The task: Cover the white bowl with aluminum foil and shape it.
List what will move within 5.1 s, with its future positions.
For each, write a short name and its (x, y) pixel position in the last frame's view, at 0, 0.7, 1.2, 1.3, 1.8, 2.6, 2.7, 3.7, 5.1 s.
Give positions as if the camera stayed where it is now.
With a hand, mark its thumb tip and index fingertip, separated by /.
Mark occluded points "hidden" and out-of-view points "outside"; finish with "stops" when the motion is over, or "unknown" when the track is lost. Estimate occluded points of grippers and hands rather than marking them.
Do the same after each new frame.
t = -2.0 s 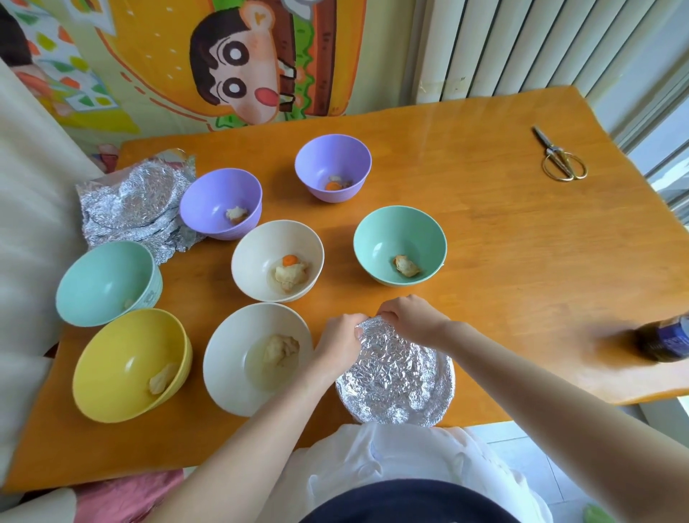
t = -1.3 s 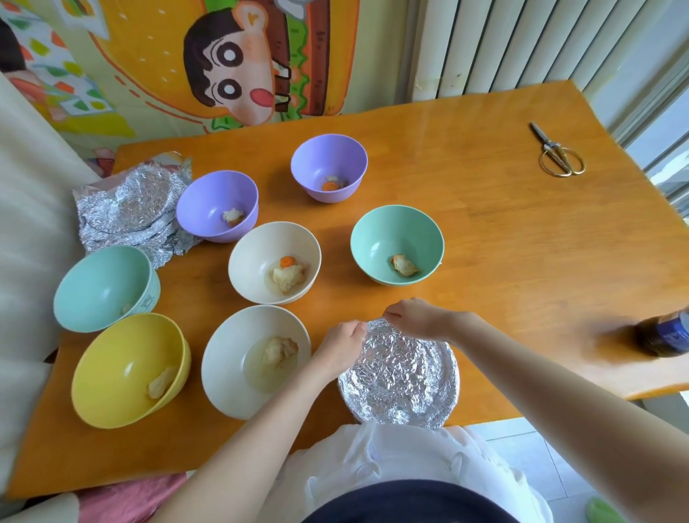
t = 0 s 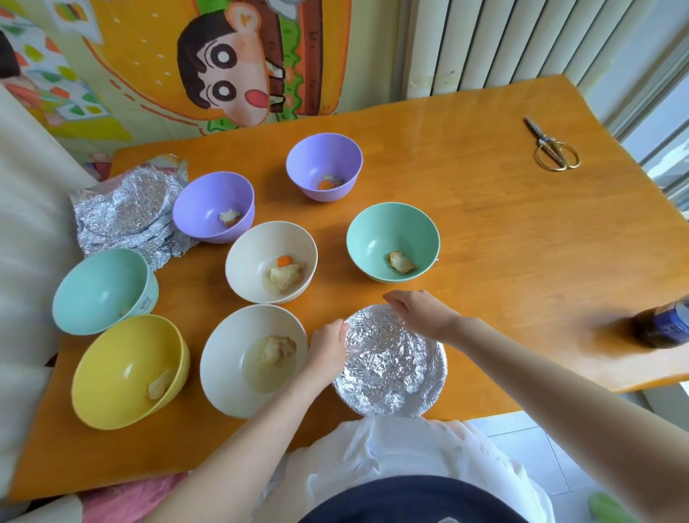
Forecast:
foil-covered white bowl: (390, 362) (391, 366) (409, 381) (408, 382) (408, 369) (398, 375) stops
left hand: (345, 321)/(347, 342) (350, 314)/(348, 299) (350, 343)/(363, 320) (347, 345)/(361, 323) (343, 345)/(353, 327) (348, 336)/(349, 319) (348, 335)/(348, 319) (339, 352)/(336, 343) (358, 341)/(352, 316)
right hand: (396, 299)/(383, 297) (392, 304)/(374, 300) (405, 319)/(387, 312) (410, 321)/(395, 315) (411, 311)/(396, 299) (388, 313)/(377, 309) (395, 313)/(381, 313) (388, 311)/(378, 298) (418, 321)/(406, 319)

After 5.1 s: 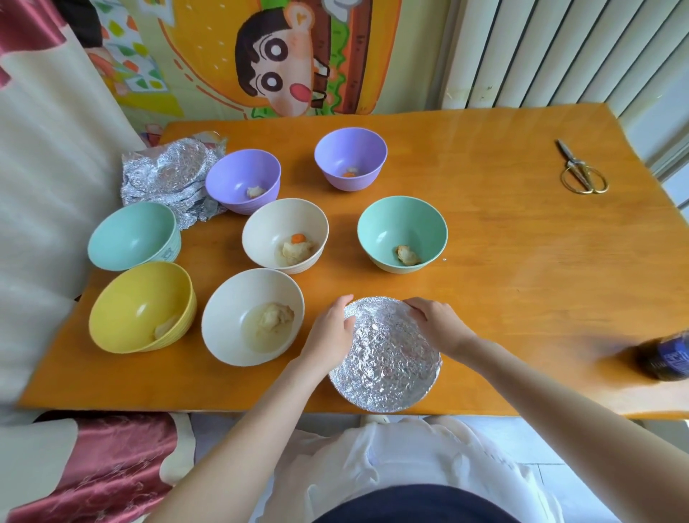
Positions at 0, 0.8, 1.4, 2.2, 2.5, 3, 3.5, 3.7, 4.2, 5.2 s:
foil-covered white bowl: (384, 355) (380, 353) (389, 359) (386, 355) (381, 353) (374, 353) (370, 350) (370, 351) (369, 354) (371, 344)
left hand: (351, 314)/(350, 292) (361, 299)/(367, 286) (360, 304)/(381, 291) (357, 303)/(375, 289) (350, 299)/(366, 288) (340, 302)/(354, 289) (385, 290)/(395, 286) (387, 290)/(393, 293) (385, 290)/(395, 292) (321, 310)/(326, 302)
right hand: (412, 307)/(402, 306) (406, 302)/(394, 295) (401, 301)/(387, 302) (401, 299)/(394, 306) (404, 290)/(393, 290) (410, 290)/(396, 309) (404, 296)/(396, 296) (402, 298)/(397, 302) (396, 299)/(394, 309) (407, 300)/(390, 293)

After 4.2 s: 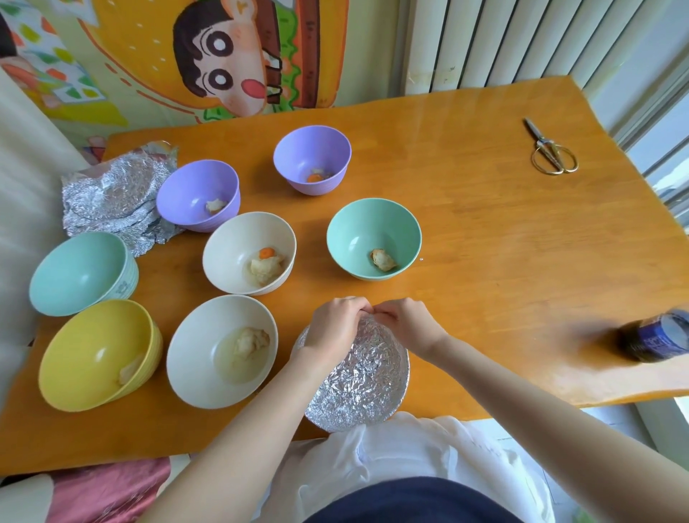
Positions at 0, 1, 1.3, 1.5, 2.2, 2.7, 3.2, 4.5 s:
foil-covered white bowl: (352, 373) (354, 359) (370, 360) (387, 353) (430, 319) (455, 304) stops
left hand: (362, 306)/(372, 306) (297, 334)/(301, 323) (315, 328)/(320, 316) (337, 314)/(345, 308) (323, 345)/(335, 315) (313, 322)/(330, 307) (86, 298)/(87, 278) (39, 271)/(47, 268)
right hand: (374, 314)/(373, 323) (385, 312)/(368, 305) (393, 307)/(384, 304) (418, 304)/(409, 298) (469, 284)/(463, 269) (333, 265)/(328, 257) (178, 270)/(171, 252) (153, 202)/(142, 194)

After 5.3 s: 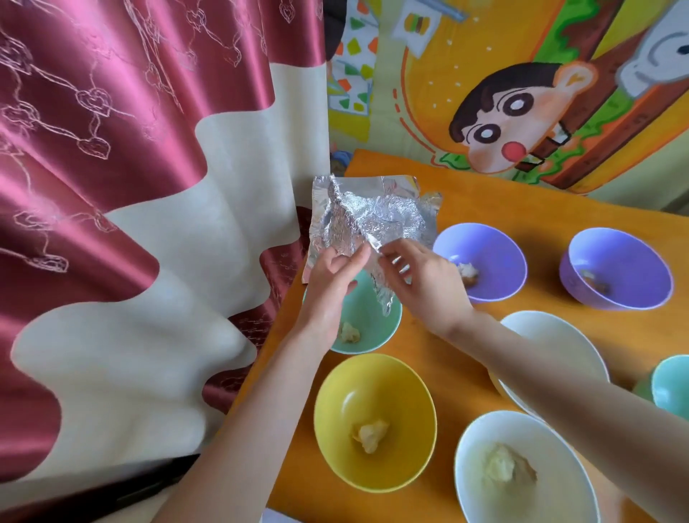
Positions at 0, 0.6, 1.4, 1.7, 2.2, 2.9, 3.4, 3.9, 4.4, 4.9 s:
crinkled aluminum foil sheet: (361, 237) (438, 323) outside outside (591, 494) (549, 475) (539, 474) (546, 478) (605, 521) (615, 484)
left hand: (370, 245)/(358, 249) (415, 347)/(410, 311) (508, 508)/(490, 473) (500, 475)/(488, 484) outside/(529, 492) (514, 482)/(484, 490) (511, 516)/(464, 477) outside/(499, 520) outside outside
right hand: (382, 258)/(382, 254) (475, 333)/(478, 300) (565, 464)/(573, 463) (592, 478)/(638, 515) (674, 458)/outside (604, 505)/outside (593, 505)/outside (599, 508)/outside outside outside

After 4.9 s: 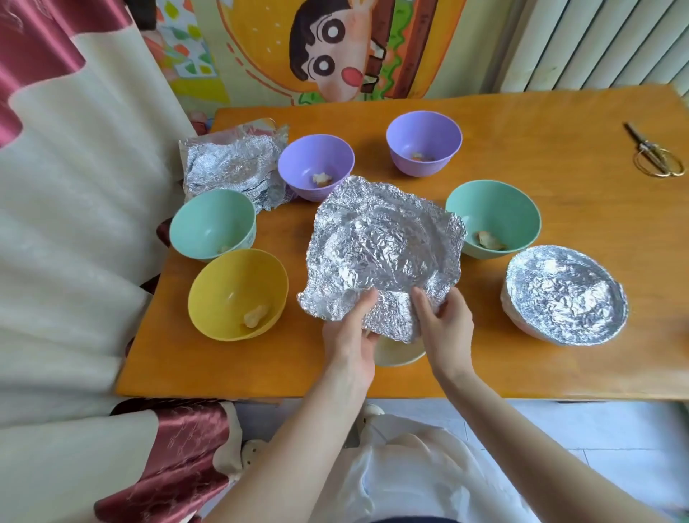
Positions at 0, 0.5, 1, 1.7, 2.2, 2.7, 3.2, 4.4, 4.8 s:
crinkled aluminum foil sheet: (382, 257) (395, 299) (391, 297) (389, 306) (392, 310) (390, 304) (393, 309) (394, 295) (388, 305)
left hand: (384, 293)/(370, 298) (378, 293)/(338, 287) (333, 297)/(323, 304) (330, 307)/(311, 300) (338, 289)/(319, 286) (334, 280)/(336, 295) (338, 296)/(344, 307) (331, 264)/(334, 274) (324, 286)/(329, 298)
right hand: (415, 286)/(436, 314) (430, 264)/(437, 279) (430, 273)/(449, 297) (438, 280)/(454, 301) (439, 276)/(460, 305) (436, 270)/(459, 300) (431, 273)/(458, 298) (444, 276)/(459, 305) (444, 275)/(456, 305)

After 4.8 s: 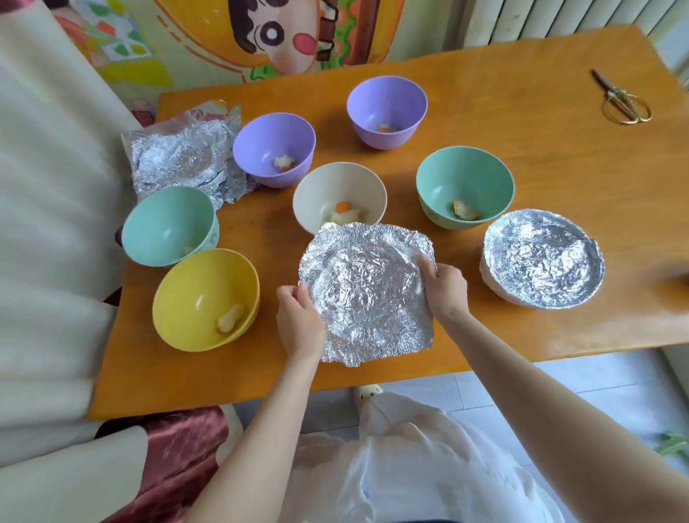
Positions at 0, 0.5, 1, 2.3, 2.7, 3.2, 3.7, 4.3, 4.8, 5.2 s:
crinkled aluminum foil sheet: (366, 292) (365, 298) (365, 301) (363, 309) (369, 315) (373, 310) (381, 311) (377, 306) (377, 302) (377, 300)
large white bowl: hidden hidden (362, 313) (360, 309) (365, 314) (373, 309) (380, 310) (378, 307) stops
left hand: (297, 281)/(303, 292) (300, 289)/(316, 295) (307, 293)/(325, 301) (326, 256)/(332, 271) (318, 272)/(323, 285) (288, 307)/(286, 292) (324, 271)/(333, 257) (323, 273)/(333, 259) stops
right hand: (420, 253)/(435, 283) (418, 256)/(438, 287) (411, 267)/(427, 294) (368, 266)/(358, 248) (368, 254)/(360, 240) (433, 254)/(445, 257) (439, 282)/(450, 309) (424, 289)/(422, 311) (437, 309)/(428, 335) (428, 311)/(418, 334)

